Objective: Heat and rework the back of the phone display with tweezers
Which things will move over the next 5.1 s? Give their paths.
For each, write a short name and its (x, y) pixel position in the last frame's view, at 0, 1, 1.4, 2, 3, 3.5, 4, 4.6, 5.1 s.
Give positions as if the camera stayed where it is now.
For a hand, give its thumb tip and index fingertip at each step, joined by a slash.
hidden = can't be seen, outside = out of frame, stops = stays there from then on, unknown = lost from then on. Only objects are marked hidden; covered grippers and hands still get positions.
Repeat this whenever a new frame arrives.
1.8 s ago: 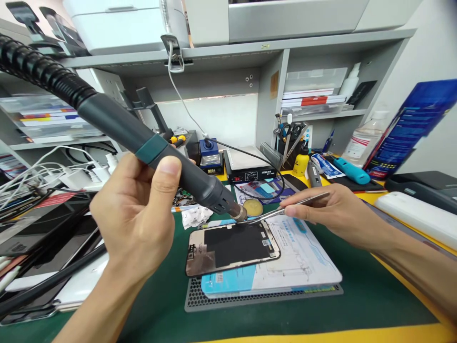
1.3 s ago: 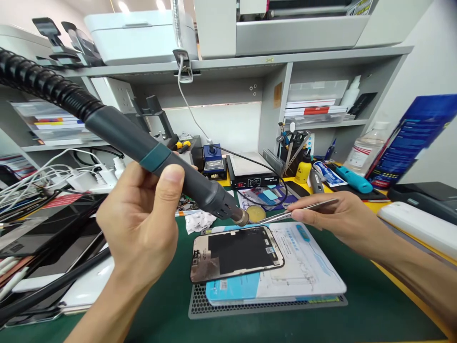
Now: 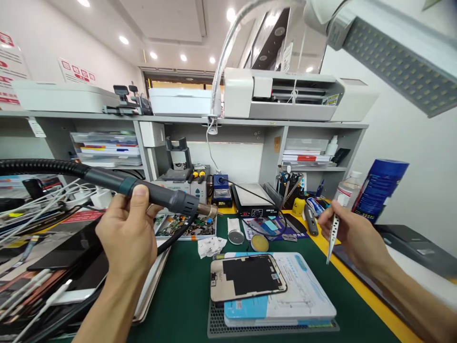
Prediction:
black hot air gun handpiece: (149, 192) (165, 109) (177, 132) (176, 126) stops
metal tweezers: (333, 234) (310, 220) (314, 220) (307, 221) (313, 220) (318, 236) (316, 266) hidden hidden
phone display panel: (248, 276) (248, 276) (248, 276) (252, 277) (238, 234) (236, 259) (244, 281) (259, 270) (239, 248)
left hand: (148, 182)/(142, 187) (174, 110)/(166, 106) (182, 122)/(174, 118) (231, 322)/(224, 277) (203, 222)/(218, 284) (212, 293)/(208, 266) (207, 325)/(215, 257) (218, 290)/(214, 227) (252, 236)/(249, 238)
right hand: (325, 201)/(323, 224) (314, 204)/(302, 220) (319, 203)/(304, 219) (311, 204)/(303, 219) (313, 205)/(304, 219) (310, 234)/(315, 239) (317, 268)/(325, 276) (294, 282)/(280, 273) (284, 253)/(279, 233)

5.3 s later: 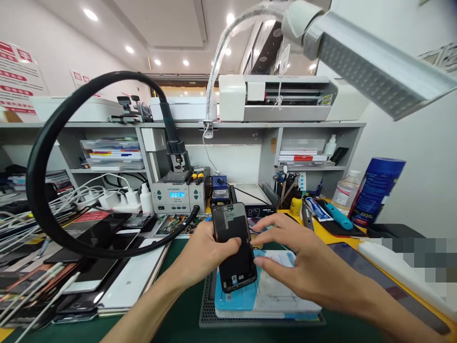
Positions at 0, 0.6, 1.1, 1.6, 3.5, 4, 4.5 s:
phone display panel: (234, 246) (233, 242) (233, 242) (233, 242) (218, 233) (218, 235) (220, 262)
left hand: (244, 239)/(240, 243) (239, 242)/(226, 251) (239, 241)/(233, 252) (238, 241)/(228, 252) (222, 221)/(221, 233) (225, 222)/(224, 231) (218, 257)/(224, 252)
right hand: (262, 252)/(253, 246) (260, 258)/(254, 266) (261, 261)/(252, 272) (262, 266)/(256, 276) unknown

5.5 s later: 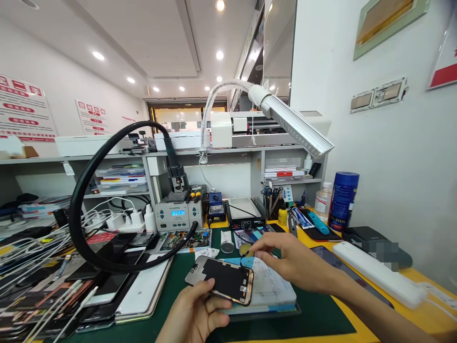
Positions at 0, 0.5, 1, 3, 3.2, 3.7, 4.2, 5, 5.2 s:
phone display panel: (220, 279) (251, 301) (306, 287) (236, 311) (219, 299) (195, 282) (182, 275) (175, 277) (172, 281)
thin black adhesive strip: (243, 258) (266, 266) (274, 250) (237, 275) (225, 268) (208, 258) (208, 253) hidden hidden
right hand: (257, 251)/(249, 254) (268, 328)/(263, 269) (317, 317)/(297, 251) (255, 335)/(236, 290) (295, 291)/(288, 274) (294, 271)/(289, 270) (288, 270)/(283, 263) unknown

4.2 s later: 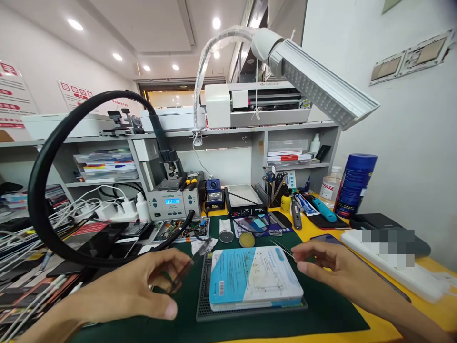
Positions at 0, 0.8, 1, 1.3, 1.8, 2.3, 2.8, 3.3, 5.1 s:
metal tweezers: (287, 252) (287, 252) (287, 252) (287, 252) (287, 252) (287, 252) (291, 253) (280, 232) (254, 236)
phone display panel: (170, 276) (163, 277) (158, 283) (160, 248) (187, 251) (176, 287) (174, 289) (174, 289) hidden
crumpled white tissue: (203, 246) (203, 246) (203, 246) (203, 246) (203, 246) (203, 246) (212, 237) (209, 220) hidden
left hand: (170, 305)/(190, 270) (149, 248)/(179, 300) (147, 258)/(178, 303) (165, 268)/(165, 250) (188, 265)/(175, 264) (183, 282)/(163, 291) (212, 239)/(206, 238) (213, 223)/(212, 221) unknown

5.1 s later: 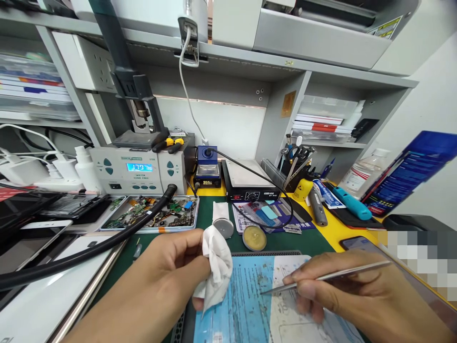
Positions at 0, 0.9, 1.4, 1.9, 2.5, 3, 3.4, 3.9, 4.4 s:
metal tweezers: (323, 278) (324, 279) (328, 280) (334, 279) (330, 283) (331, 280) (336, 285) stops
right hand: (298, 290)/(290, 289) (298, 290)/(295, 294) (301, 285)/(296, 294) (300, 281)/(298, 296) (297, 284)/(293, 298) (296, 283)/(301, 305) (296, 287)/(295, 300) stops

